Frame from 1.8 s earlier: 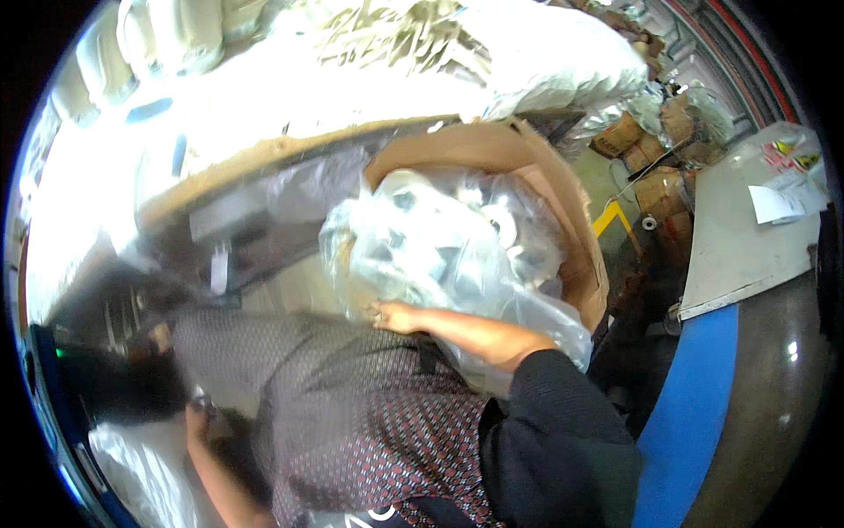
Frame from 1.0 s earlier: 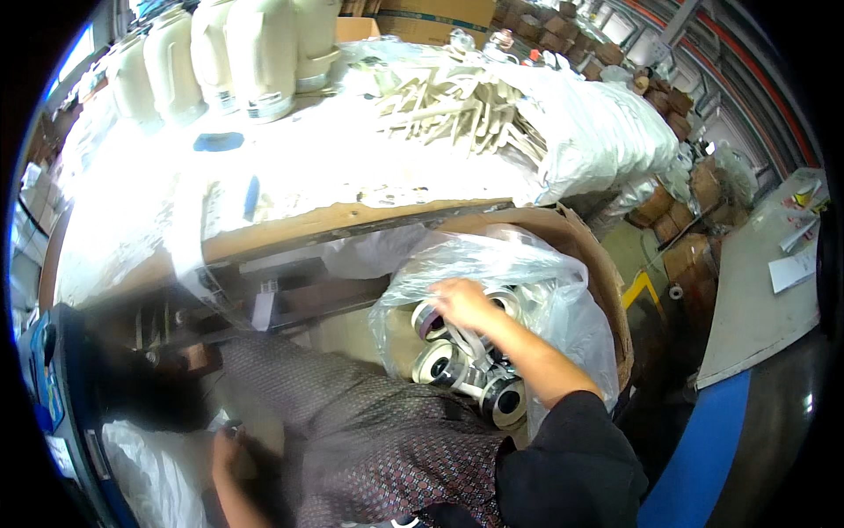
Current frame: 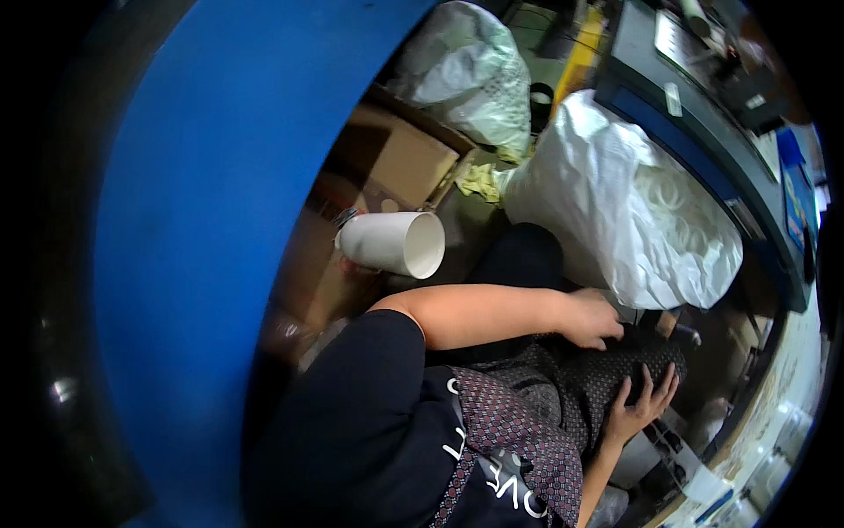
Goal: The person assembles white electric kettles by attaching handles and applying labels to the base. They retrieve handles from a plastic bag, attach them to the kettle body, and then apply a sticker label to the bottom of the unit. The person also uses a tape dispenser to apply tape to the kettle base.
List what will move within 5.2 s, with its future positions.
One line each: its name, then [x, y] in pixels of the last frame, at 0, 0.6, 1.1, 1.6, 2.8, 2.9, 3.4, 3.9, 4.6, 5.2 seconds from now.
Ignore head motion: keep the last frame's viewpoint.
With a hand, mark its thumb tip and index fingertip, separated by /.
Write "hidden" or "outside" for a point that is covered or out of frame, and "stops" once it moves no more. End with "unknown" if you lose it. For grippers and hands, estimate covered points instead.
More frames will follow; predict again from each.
white kettle body: [390, 244] [400, 193] [652, 448] [616, 330] [637, 354] [638, 352] [623, 343] [626, 343] [625, 373] [622, 440]
dark sticker label: hidden hidden hidden [684, 460] [593, 438] [580, 416] [569, 404] [569, 403] [584, 469] hidden
left hand: [597, 347]/[608, 334] [403, 213]/[399, 205] [613, 479]/[662, 461] [696, 208]/[686, 194] [615, 334]/[611, 317] [572, 412]/[573, 377] [559, 394]/[548, 395] [559, 393]/[548, 393] [681, 309]/[720, 257] [631, 443]/[725, 372]
right hand: [630, 377]/[645, 366] [627, 383]/[643, 377] [638, 423]/[653, 409] [677, 449]/[688, 459] [607, 447]/[614, 445] [592, 428]/[595, 422] [574, 413]/[579, 417] [573, 412]/[580, 419] [613, 449]/[643, 419] [632, 466]/[645, 453]

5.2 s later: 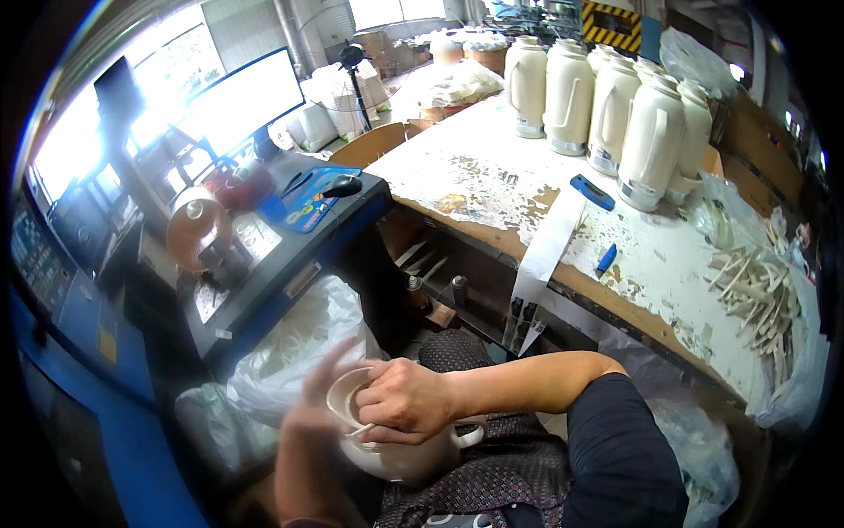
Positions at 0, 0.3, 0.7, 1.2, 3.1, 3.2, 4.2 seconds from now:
white kettle body: [396, 429] [366, 387] [394, 403] [399, 414] [404, 408] [399, 400] [415, 398]
left hand: [353, 439]/[345, 333] [392, 406]/[342, 340] [412, 413]/[391, 408] [416, 421]/[400, 420] [424, 424]/[401, 424] [414, 418]/[394, 420] [438, 419]/[415, 415]
right hand: [363, 440]/[377, 420] [358, 384]/[353, 370] [338, 255]/[332, 238] [366, 329]/[375, 318] [427, 384]/[430, 383] [453, 395]/[454, 393] [431, 370]/[433, 357]

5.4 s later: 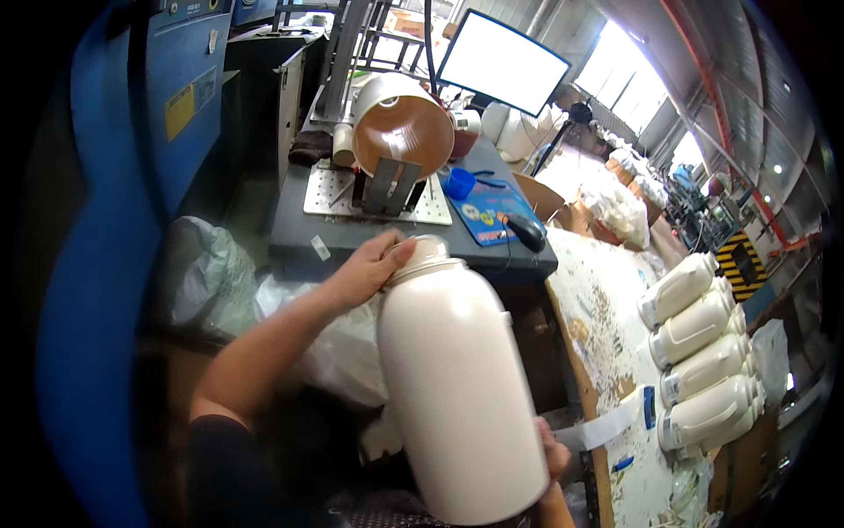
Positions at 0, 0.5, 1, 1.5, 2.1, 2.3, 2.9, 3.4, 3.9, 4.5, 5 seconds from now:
white kettle body: [459, 383] [482, 99] [402, 125] [404, 130] [408, 136] stops
white kettle body: [400, 128] [320, 95] [255, 276] [362, 372] [332, 413] [348, 418] [306, 382] [352, 448] [405, 451] [367, 481] [372, 440]
round white kettle base with chrome band: hidden hidden hidden hidden hidden outside [494, 484] [511, 463] [503, 464] [458, 520] [473, 472]
left hand: [410, 237]/[413, 246] [310, 142]/[320, 135] [273, 373]/[262, 339] [246, 430]/[237, 364] [280, 327]/[283, 304] [315, 336]/[317, 311] [210, 334]/[238, 322] [242, 408]/[273, 394] [241, 412]/[267, 383] [271, 408]/[279, 392] [207, 367]/[236, 349]
right hand: [520, 441]/[531, 419] [494, 144]/[500, 141] [441, 156]/[452, 131] [425, 432]/[428, 400] outside outside [511, 496]/[528, 479] [485, 495]/[546, 455] [498, 479]/[517, 444] outside [456, 516]/[498, 474]

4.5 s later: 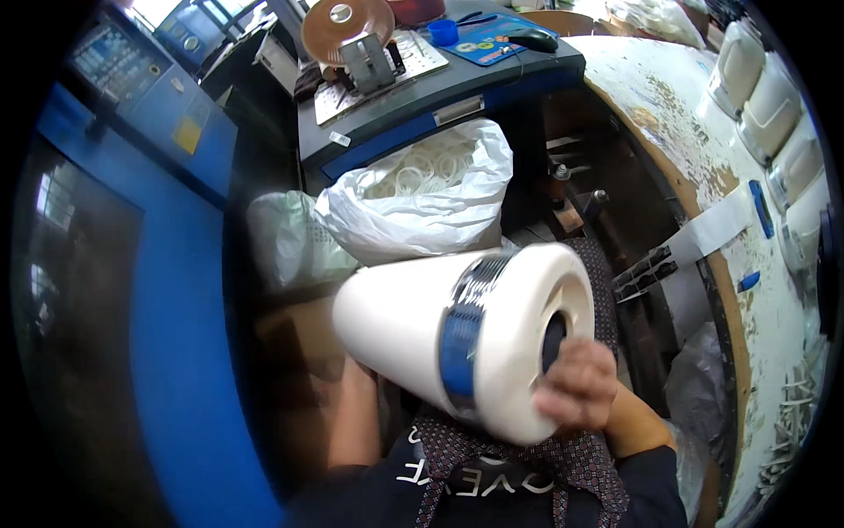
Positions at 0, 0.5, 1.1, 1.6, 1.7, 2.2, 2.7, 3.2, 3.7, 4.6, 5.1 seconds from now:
white kettle body: [442, 330] [429, 280] [458, 286] [576, 334] [553, 319] [523, 314] [552, 329] [488, 318] [470, 301] [493, 344] [445, 348]
round white kettle base with chrome band: [521, 343] [505, 274] [533, 277] [617, 355] [592, 343] hidden hidden hidden hidden hidden hidden
white U-shaped handle: hidden hidden hidden hidden hidden hidden [548, 291] [590, 185] [491, 165] [514, 199] [380, 209]
left hand: [354, 299]/[364, 285] [281, 283]/[304, 259] [238, 273]/[256, 234] [450, 422]/[424, 345] [442, 370]/[431, 284] [496, 318]/[465, 285] [540, 357]/[536, 308] [488, 378]/[436, 313] [435, 413]/[393, 318] [480, 328]/[489, 288] [347, 191]/[396, 189]
right hand: [533, 397]/[530, 385] [533, 345]/[566, 276] [594, 350]/[627, 267] [751, 351]/[746, 339] [791, 400]/[786, 391] [800, 391]/[803, 393] [603, 398]/[611, 375] [583, 252]/[560, 285] [530, 279]/[535, 278] [549, 389]/[536, 346] [520, 339]/[528, 299]

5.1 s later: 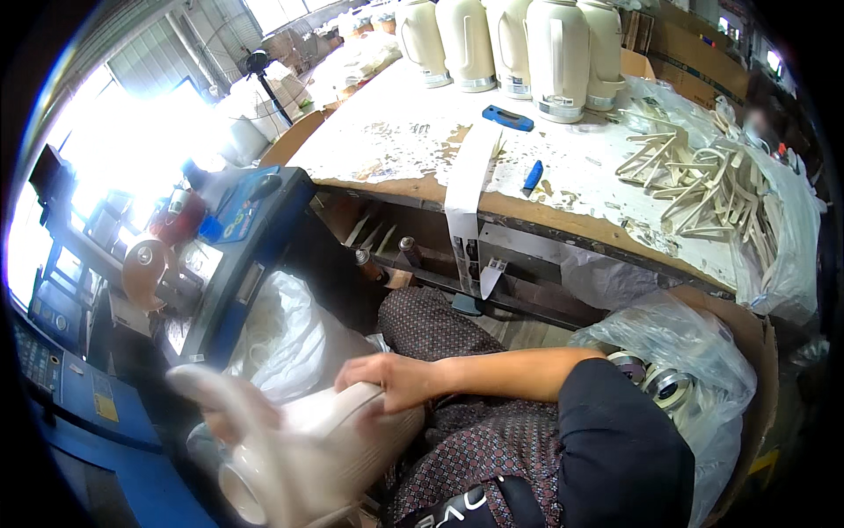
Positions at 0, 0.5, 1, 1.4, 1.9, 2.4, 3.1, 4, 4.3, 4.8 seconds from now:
white kettle body: [316, 449] [534, 96] [547, 71] [538, 53] [538, 53] [538, 53] [538, 53] [538, 53] [538, 53] [545, 55]
round white kettle base with chrome band: hidden [499, 166] [548, 119] [543, 103] stops
white U-shaped handle: [224, 396] [491, 64] [514, 47] [507, 39] stops
white backing strip of labels: [466, 191] [466, 191] [466, 191] [466, 191] [478, 200] [436, 169] [436, 229] [474, 185] [467, 196] [474, 204]
blue slotted metal block: [508, 119] [508, 119] [508, 119] [508, 119] [508, 119] [508, 119] [508, 119] [503, 119] [469, 139] [476, 145]
left hand: [198, 398]/[218, 379] [406, 377]/[414, 375] [405, 371]/[411, 372] [406, 375]/[412, 374] [404, 376]/[410, 376] [394, 363]/[376, 351] [428, 260]/[433, 255] [470, 168]/[466, 175] [464, 166]/[457, 173] [437, 179]/[428, 163]
right hand: [357, 408]/[339, 381] [586, 85]/[582, 85] [554, 53]/[563, 63] [503, 115]/[513, 100] [488, 165]/[487, 162] [451, 113]/[438, 100] [454, 161]/[446, 142] [501, 127]/[523, 125] [477, 155]/[490, 140] [526, 87]/[523, 74]

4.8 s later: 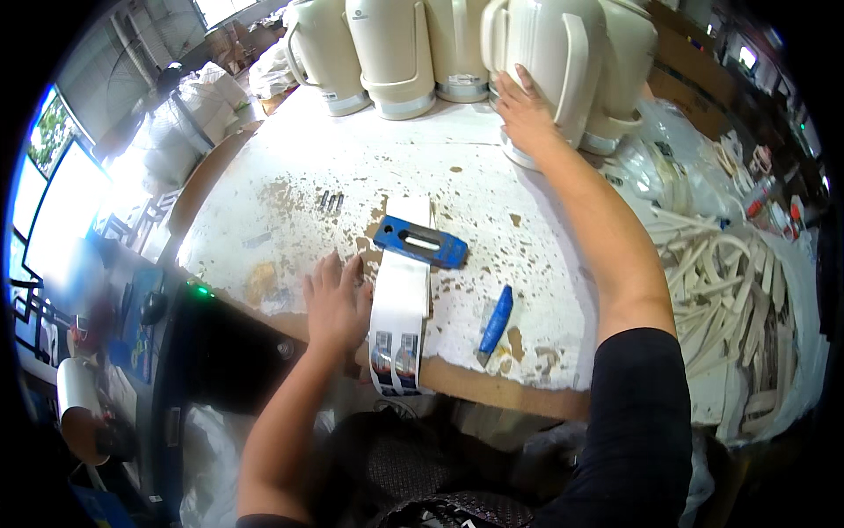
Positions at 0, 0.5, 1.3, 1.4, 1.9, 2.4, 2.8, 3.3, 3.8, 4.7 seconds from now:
white kettle body: [551, 79] [622, 71] stops
round white kettle base with chrome band: [527, 153] [598, 121] stops
white U-shaped handle: [493, 37] [575, 47] [575, 47] [575, 47] hidden hidden hidden hidden hidden hidden
left hand: [368, 287]/[354, 258] [374, 291]/[361, 259] [375, 280]/[366, 261] [366, 277]/[363, 265] [370, 496]/[354, 476] outside outside outside outside outside/[259, 523]
right hand: [510, 119]/[506, 97] [553, 135]/[560, 130] [527, 196]/[539, 174] [533, 208]/[538, 187] [577, 225]/[569, 214] [351, 475]/[335, 465] [347, 485]/[337, 476] outside/[317, 507] [324, 520]/[301, 498] [409, 308]/[411, 295]

